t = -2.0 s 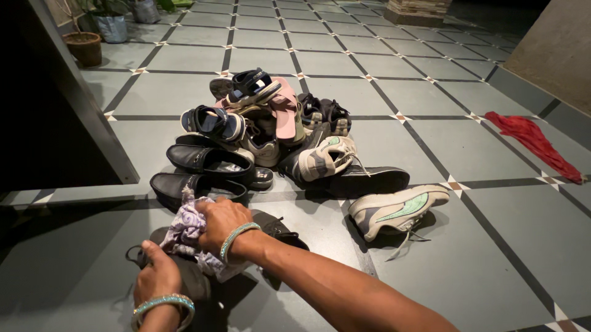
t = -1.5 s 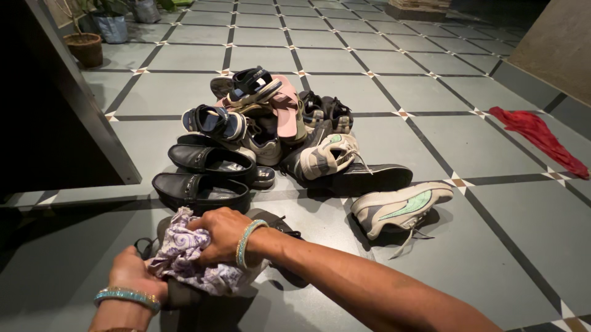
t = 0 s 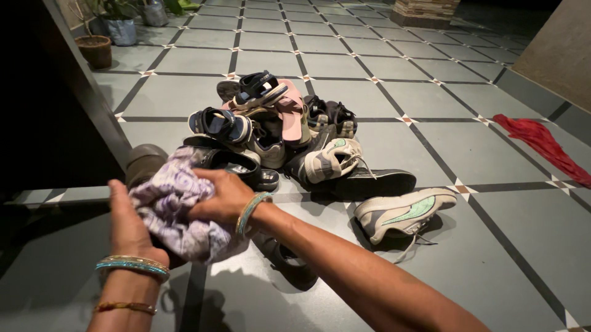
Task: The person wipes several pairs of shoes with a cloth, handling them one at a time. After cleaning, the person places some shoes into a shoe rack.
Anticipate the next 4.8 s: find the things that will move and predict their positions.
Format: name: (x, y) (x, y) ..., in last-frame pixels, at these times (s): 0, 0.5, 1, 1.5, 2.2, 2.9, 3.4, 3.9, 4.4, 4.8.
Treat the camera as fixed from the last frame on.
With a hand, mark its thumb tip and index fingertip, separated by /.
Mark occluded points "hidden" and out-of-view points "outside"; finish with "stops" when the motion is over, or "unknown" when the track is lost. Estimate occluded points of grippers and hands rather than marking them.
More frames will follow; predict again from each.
purple and white patterned cloth: (177, 203) (186, 153) (174, 206) (189, 207) (190, 164) (194, 145) (116, 222) (198, 152) (155, 186) (144, 180)
black lace-up canvas shoe: (145, 171) (162, 212) (146, 168) (149, 173) (168, 211) (141, 212) (145, 210) (150, 207) (156, 229) (145, 228)
left hand: (111, 177)/(156, 176) (123, 172)/(155, 201) (96, 177)/(133, 174) (104, 185)/(136, 175) (125, 181)/(172, 185) (219, 221)/(186, 224) (221, 262)/(213, 224) (210, 246)/(193, 224) (231, 264)/(221, 244) (217, 268)/(207, 246)
right hand: (192, 217)/(186, 177) (206, 152)/(211, 124) (184, 224)/(183, 185) (182, 230)/(182, 186) (191, 178)/(199, 146) (209, 165)/(215, 114) (148, 246)/(117, 193) (209, 171)/(210, 130) (166, 206)/(170, 163) (160, 198)/(162, 152)

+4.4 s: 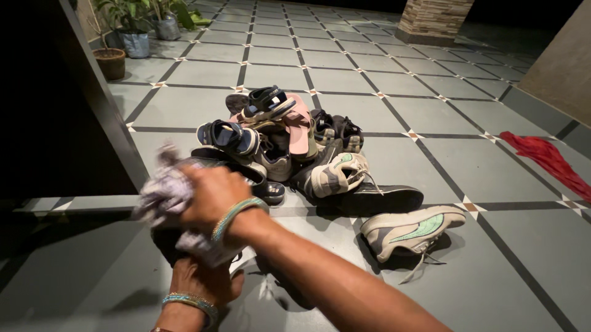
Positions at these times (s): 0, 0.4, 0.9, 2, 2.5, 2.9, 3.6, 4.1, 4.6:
purple and white patterned cloth: (168, 198) (158, 192) (212, 166) (226, 147) (192, 185) (165, 203) (195, 204) (213, 193) (192, 177)
black lace-up canvas shoe: (166, 240) (155, 239) (171, 222) (183, 216) (175, 214) (122, 211) (139, 213) (157, 210) (168, 185)
left hand: (239, 278)/(229, 257) (224, 282)/(215, 259) (224, 264)/(211, 240) (234, 235)/(204, 224) (133, 193)/(198, 184) (57, 225)/(143, 218) (62, 236)/(137, 226) (78, 226)/(150, 230) (112, 167)/(203, 170)
right hand: (179, 218)/(184, 176) (173, 210)/(176, 165) (222, 181)/(227, 152) (231, 158)/(241, 138) (197, 200)/(212, 175) (175, 228)/(185, 186) (192, 219)/(207, 197) (210, 204)/(225, 185) (194, 193)/(215, 175)

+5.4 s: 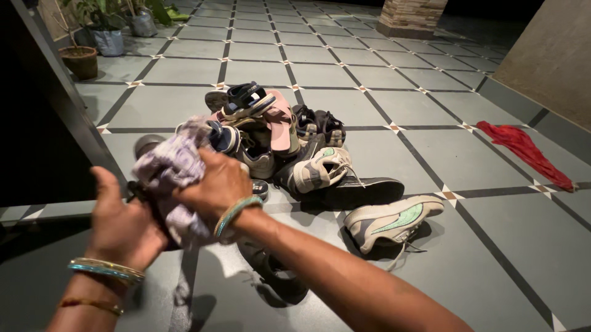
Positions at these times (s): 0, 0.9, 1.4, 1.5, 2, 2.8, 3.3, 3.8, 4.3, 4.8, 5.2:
purple and white patterned cloth: (172, 173) (212, 119) (180, 166) (164, 184) (166, 190) (178, 192) (175, 183) (206, 199) (230, 187) (206, 181) (193, 196)
black lace-up canvas shoe: (150, 194) (179, 206) (172, 224) (152, 218) (148, 220) (159, 216) (133, 209) (157, 206) (178, 225) (184, 245) (175, 242)
left hand: (95, 156)/(190, 158) (124, 161)/(195, 201) (112, 174)/(195, 196) (81, 173)/(177, 175) (63, 183)/(170, 192) (89, 173)/(183, 190) (32, 235)/(132, 222) (55, 229)/(159, 205) (65, 211)/(176, 215) (193, 238)/(191, 238) (172, 260)/(175, 251)
right hand: (169, 188)/(192, 170) (211, 124)/(227, 112) (182, 181)/(200, 161) (171, 200)/(186, 174) (172, 205)/(185, 174) (185, 207)/(194, 167) (177, 192)/(191, 167) (210, 180)/(215, 174) (228, 173)/(232, 167) (213, 199)/(223, 160) (203, 214)/(198, 176)

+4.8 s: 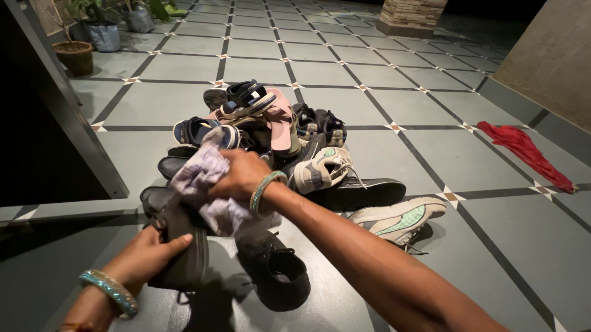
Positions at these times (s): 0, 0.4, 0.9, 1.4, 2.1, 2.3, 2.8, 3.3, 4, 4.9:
purple and white patterned cloth: (203, 177) (190, 192) (187, 199) (196, 187) (137, 254) (176, 213) (186, 209) (186, 207) (176, 215) (201, 198)
black lace-up canvas shoe: (181, 242) (172, 239) (163, 249) (172, 253) (152, 297) (163, 272) (163, 253) (186, 272) (152, 235) (134, 244)
left hand: (191, 235)/(188, 235) (169, 257)/(172, 248) (174, 265)/(185, 256) (182, 284)/(195, 259) (208, 295)/(205, 284) (194, 291)/(195, 277) (187, 278)/(177, 260) (188, 269)/(195, 253) (151, 207)/(174, 206) (113, 209)/(122, 236)
right hand: (211, 196)/(221, 156) (200, 211)/(196, 172) (192, 221)/(192, 184) (207, 203)/(209, 170) (152, 276)/(140, 224) (187, 228)/(185, 189) (189, 222)/(201, 196) (187, 215)/(194, 190) (176, 227)/(185, 188) (204, 209)/(215, 189)

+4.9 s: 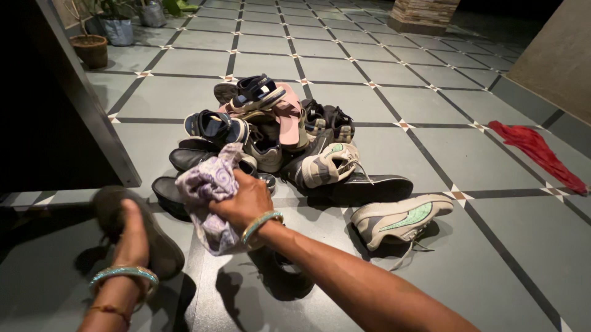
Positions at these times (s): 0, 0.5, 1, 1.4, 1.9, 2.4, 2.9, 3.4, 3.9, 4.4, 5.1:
purple and white patterned cloth: (209, 192) (207, 192) (210, 191) (216, 190) (222, 189) (228, 187) (274, 192) (265, 203) (239, 205) (219, 206) (218, 221)
black lace-up canvas shoe: (143, 235) (177, 248) (174, 254) (185, 246) (187, 247) (188, 256) (195, 258) stops
black lace-up canvas shoe: (280, 267) (280, 267) (280, 267) (280, 267) (280, 267) (280, 267) (280, 267) (280, 267) (280, 267) (280, 267) (258, 233)
left hand: (123, 201)/(131, 228) (196, 247)/(175, 268) (204, 263)/(180, 285) (199, 263)/(183, 248) (208, 254)/(188, 257) (215, 242)/(193, 243) (254, 236)/(235, 232) (252, 197)/(236, 196) (259, 218)/(252, 195) (236, 219)/(211, 196) (230, 233)/(207, 207)
right hand: (212, 203)/(222, 183) (209, 205)/(223, 187) (211, 200)/(227, 183) (217, 201)/(234, 184) (223, 197)/(238, 179) (229, 192)/(244, 175) (274, 192)/(290, 178) (263, 198)/(281, 181) (245, 173)/(230, 174) (259, 205)/(267, 217) (264, 243)/(271, 238)

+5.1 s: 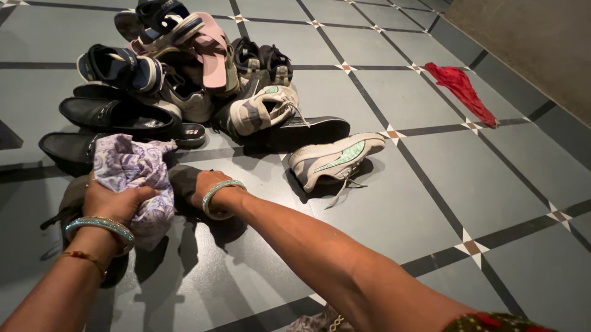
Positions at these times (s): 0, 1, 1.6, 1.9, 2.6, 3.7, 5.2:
purple and white patterned cloth: (137, 180) (116, 97) (82, 62) (118, 61) (100, 51) (76, 62) (131, 91)
black lace-up canvas shoe: (192, 189) (157, 149) (138, 142) (148, 138) (152, 129) (134, 138) (138, 136)
left hand: (154, 191)/(119, 167) (129, 135)/(71, 62) (84, 104)/(43, 26) (111, 114)/(84, 28) (98, 93)/(65, 16) (83, 100)/(36, 33) (115, 119)/(104, 52)
right hand: (197, 198)/(206, 192) (159, 92)/(173, 114) (125, 106)/(153, 130) (148, 89)/(159, 106) (144, 125)/(152, 120) (135, 141)/(142, 134) (163, 147)/(160, 146)

